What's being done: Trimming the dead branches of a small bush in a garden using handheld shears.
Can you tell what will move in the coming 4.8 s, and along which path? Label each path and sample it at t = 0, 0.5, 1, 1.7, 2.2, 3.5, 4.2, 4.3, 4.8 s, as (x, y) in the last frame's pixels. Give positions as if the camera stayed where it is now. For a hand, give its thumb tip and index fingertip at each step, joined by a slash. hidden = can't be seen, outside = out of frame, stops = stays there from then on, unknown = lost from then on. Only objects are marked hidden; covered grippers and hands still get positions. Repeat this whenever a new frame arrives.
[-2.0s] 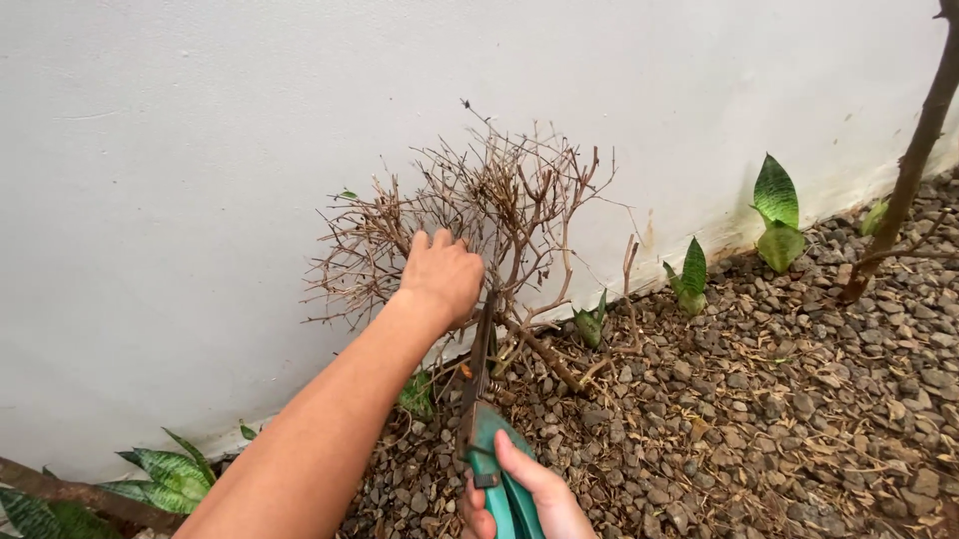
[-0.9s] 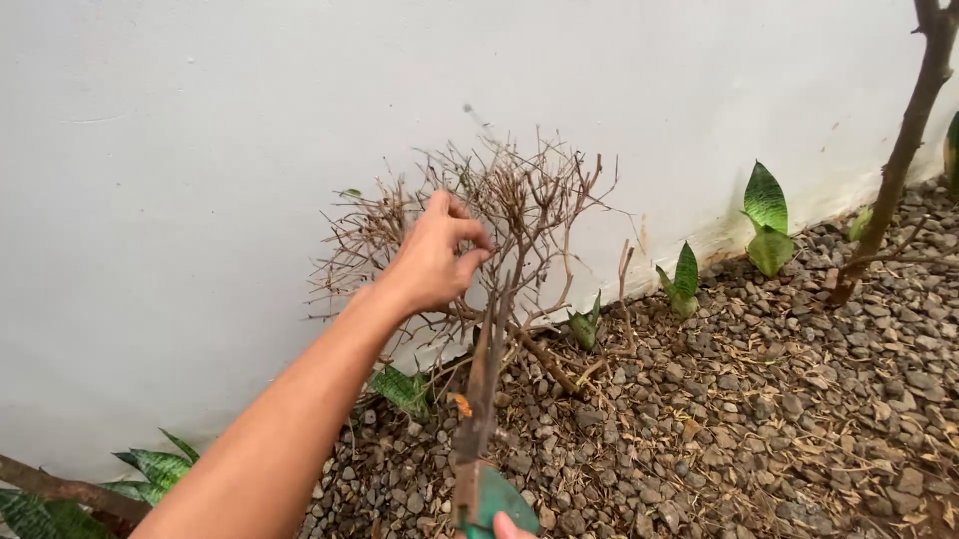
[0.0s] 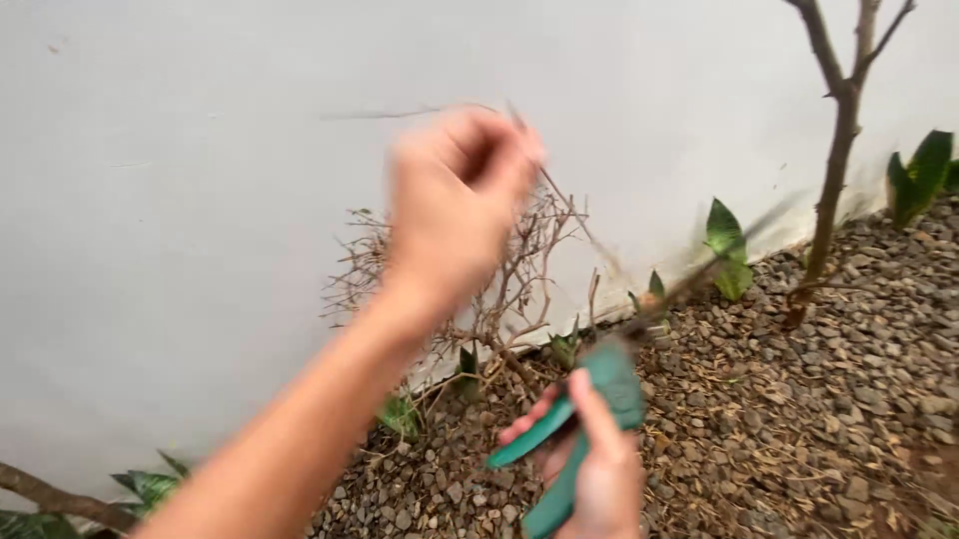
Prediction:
green-handled garden shears: (610, 367) outside (827, 353) (586, 379) (566, 387) (669, 363) (615, 387) (600, 401) (732, 418)
left hand: (532, 143)/(538, 160) (771, 348)/(769, 346) (824, 440)/(823, 435) (465, 340)/(468, 336) (473, 331)/(475, 333) (485, 303)/(467, 276) (471, 308)/(478, 297) (474, 310)/(479, 307) (478, 317)/(486, 311)
right hand: (585, 375)/(558, 390) outside (780, 386)/(738, 392) (562, 399)/(554, 412) (542, 414)/(532, 427) (650, 412)/(622, 411) (603, 415)/(616, 421) (599, 423)/(603, 426) (747, 454)/(745, 424)

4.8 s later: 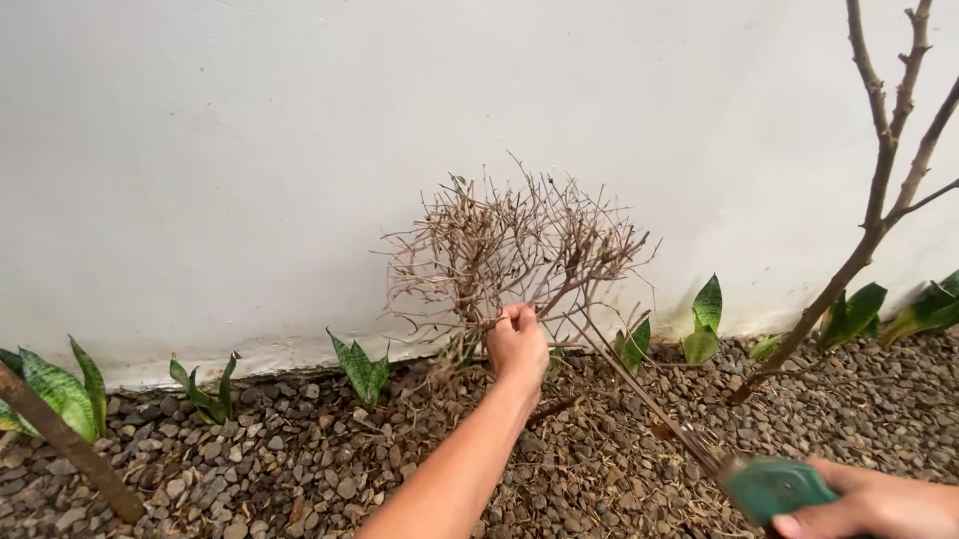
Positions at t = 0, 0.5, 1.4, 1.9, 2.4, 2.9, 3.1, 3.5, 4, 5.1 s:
green-handled garden shears: (757, 484) (679, 416) (621, 375) (694, 458) (739, 425) (713, 357) (730, 354) (732, 363) (757, 351) (894, 223)
left hand: (528, 317)/(535, 313) (538, 328)/(546, 322) (534, 328)/(546, 330) (537, 319)/(538, 305) (541, 317)/(535, 290) (621, 409)/(629, 399) (613, 362)/(573, 354) (602, 322)/(592, 325) (626, 295)/(573, 294) (794, 232)/(766, 242)
right hand: (777, 520)/(757, 492) (685, 430)/(721, 463) (621, 384)/(661, 422) (702, 465)/(749, 517) (736, 450)/(708, 484) (698, 365)/(665, 393) (717, 356)/(682, 382) (724, 366)/(687, 388) (743, 354)/(704, 375) (835, 265)/(838, 266)

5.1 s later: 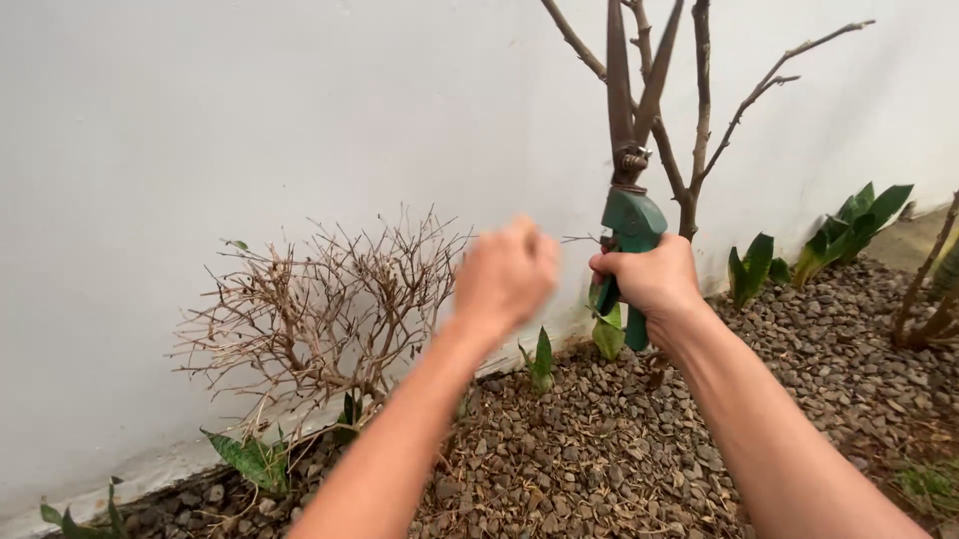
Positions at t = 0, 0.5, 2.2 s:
green-handled garden shears: (631, 210) (575, 200) outside
small thin dry twig: (584, 240) (524, 226) hidden
left hand: (543, 241)/(535, 253) (407, 259)/(416, 256) outside
right hand: (595, 260)/(603, 259) (540, 247)/(543, 245) outside

